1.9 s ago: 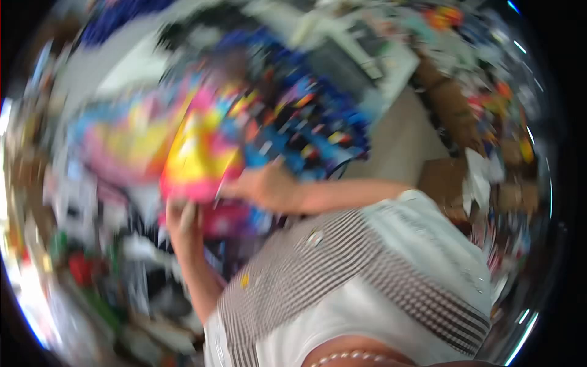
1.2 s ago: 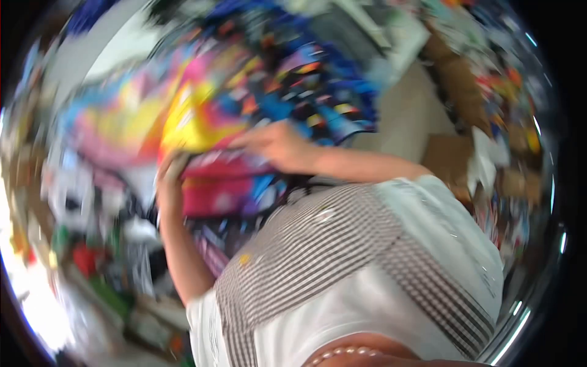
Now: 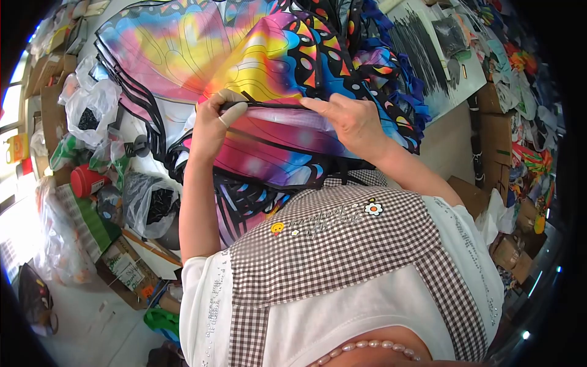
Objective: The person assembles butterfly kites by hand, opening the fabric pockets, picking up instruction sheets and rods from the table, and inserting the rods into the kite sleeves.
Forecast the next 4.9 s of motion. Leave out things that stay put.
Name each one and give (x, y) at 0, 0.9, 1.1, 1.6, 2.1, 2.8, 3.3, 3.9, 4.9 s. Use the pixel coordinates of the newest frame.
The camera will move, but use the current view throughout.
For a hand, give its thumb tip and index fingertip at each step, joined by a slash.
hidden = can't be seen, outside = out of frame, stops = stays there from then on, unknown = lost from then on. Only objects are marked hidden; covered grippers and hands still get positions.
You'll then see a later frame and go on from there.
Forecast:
colorful butterfly kite: (237, 64) (231, 59) (230, 53) (229, 52) (231, 56) (238, 49) (235, 51) (240, 53) (230, 46)
left hand: (245, 110)/(243, 106) (247, 105)/(242, 99) (246, 102)/(240, 97) (257, 115)/(246, 108) (252, 118)/(245, 109) (316, 106)/(310, 98) (384, 93)/(386, 84) (364, 66)/(356, 70) (233, 118)/(230, 111)
right hand: (327, 110)/(306, 102) (312, 101)/(288, 94) (321, 91)/(299, 82) (312, 99)/(289, 92) (322, 87)/(324, 74) (395, 44)/(403, 43) (387, 41)/(373, 39) (406, 66)/(403, 62) (316, 94)/(315, 88)

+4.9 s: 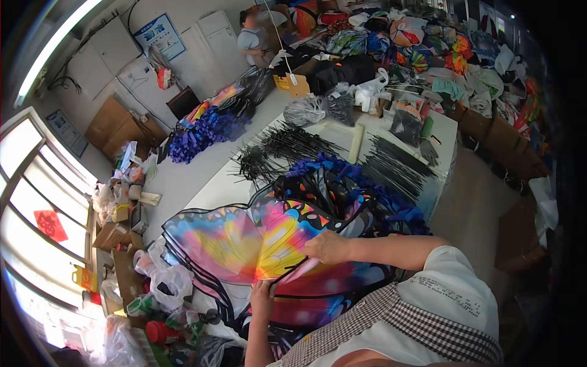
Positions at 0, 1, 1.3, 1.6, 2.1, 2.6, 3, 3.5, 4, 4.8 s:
colorful butterfly kite: (264, 240) (263, 243) (263, 243) (252, 240) (219, 240) stops
colorful butterfly kite: (321, 278) (321, 278) (321, 278) (321, 278) (321, 278) (321, 278) (321, 236) (340, 253) (342, 276) (352, 256)
thin black rod: hidden hidden hidden hidden hidden hidden (394, 169) (438, 169) (466, 238) (429, 225)
left hand: (275, 285)/(272, 282) (271, 283)/(269, 283) (269, 282)/(268, 281) (266, 263)/(264, 259) (219, 267)/(211, 266) (342, 284)/(343, 277) (340, 279)/(340, 276) (346, 275)/(345, 269) (355, 272)/(353, 268) (349, 244)/(348, 237)
right hand: (313, 257)/(311, 254) (299, 252)/(300, 251) (298, 249)/(301, 246) (275, 247)/(272, 247) (402, 177)/(404, 180) (397, 191)/(395, 187) (403, 177)/(401, 177) (429, 199)/(427, 193) (436, 236)/(436, 229) (399, 229)/(395, 226)

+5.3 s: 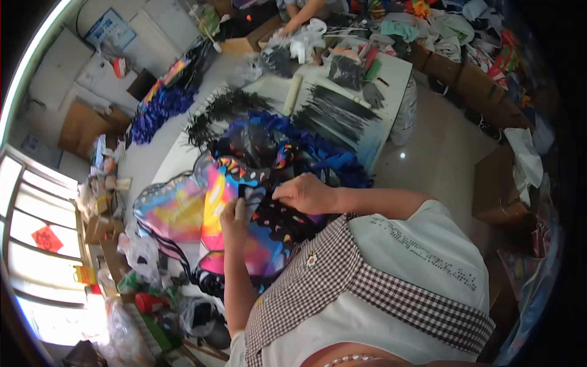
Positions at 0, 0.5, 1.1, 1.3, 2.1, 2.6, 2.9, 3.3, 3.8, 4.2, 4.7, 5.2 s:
colorful butterfly kite: (229, 202) (242, 201) (249, 172) (243, 172) (242, 190) (246, 144) (233, 137) stops
thin black rod: (307, 183) (308, 172) (299, 144) hidden hidden hidden hidden hidden hidden hidden hidden hidden
bundle of white ribbon: (305, 40) (305, 40) (305, 40) (305, 40) (305, 40) (310, 39) (309, 44) (312, 46) (316, 51) (321, 48) (317, 45) (320, 51)
left hand: (242, 200)/(246, 203) (268, 208)/(266, 210) (265, 193)/(264, 189) (270, 186)/(269, 182) (282, 182)/(278, 175) (278, 117)/(270, 110) (286, 88)/(280, 84) (294, 89)/(287, 87) stops
right hand: (282, 201)/(277, 197) (278, 201)/(276, 198) (298, 160)/(289, 153) (288, 157)/(277, 151) (336, 46)/(333, 42) (301, 37)/(294, 34) (305, 43)/(302, 44) (313, 42)/(311, 43) (297, 46)/(296, 47) (308, 41)/(308, 42) (299, 40)/(294, 40) (301, 46)/(296, 45)

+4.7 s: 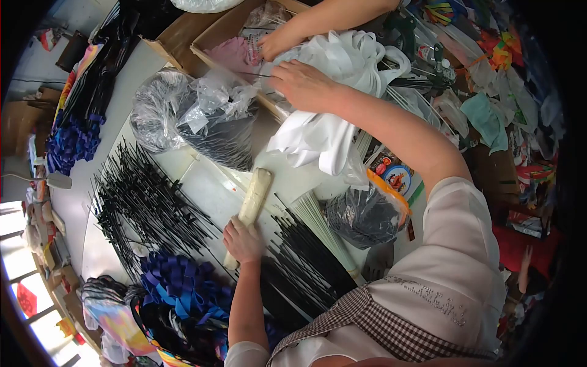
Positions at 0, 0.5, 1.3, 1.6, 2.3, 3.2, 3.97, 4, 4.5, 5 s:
bundle of white ribbon: (332, 96) (331, 91) (324, 99) (330, 98) (317, 89) (305, 84) (279, 67) (278, 66) stops
right hand: (291, 91)/(274, 86) (293, 86)/(281, 73) (302, 78)/(264, 53) (350, 119)/(318, 99) (333, 103)/(306, 86) (308, 69)/(277, 46) (288, 72)/(279, 74) (288, 71)/(279, 73) (286, 73)/(280, 70) (283, 65)/(278, 58)

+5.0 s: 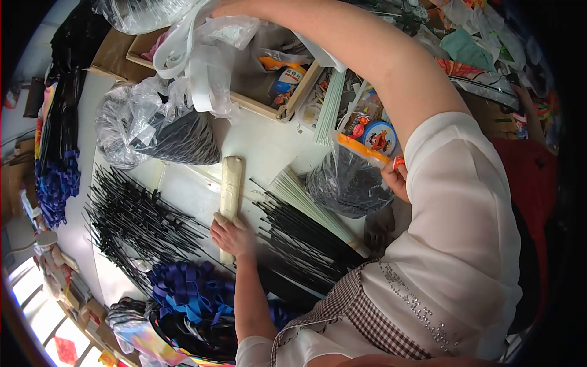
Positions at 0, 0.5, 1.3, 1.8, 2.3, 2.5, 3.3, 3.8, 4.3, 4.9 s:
bundle of white ribbon: (197, 50) (220, 29) (195, 53) stops
right hand: (218, 43)/(213, 37) (263, 62)/(224, 66) (107, 18)/(93, 16) (238, 133)/(236, 127) (245, 172)/(238, 165) (255, 184)/(250, 178) (252, 187)/(245, 180) (264, 204)/(258, 199) (266, 220)/(260, 216) (265, 219)/(259, 216)

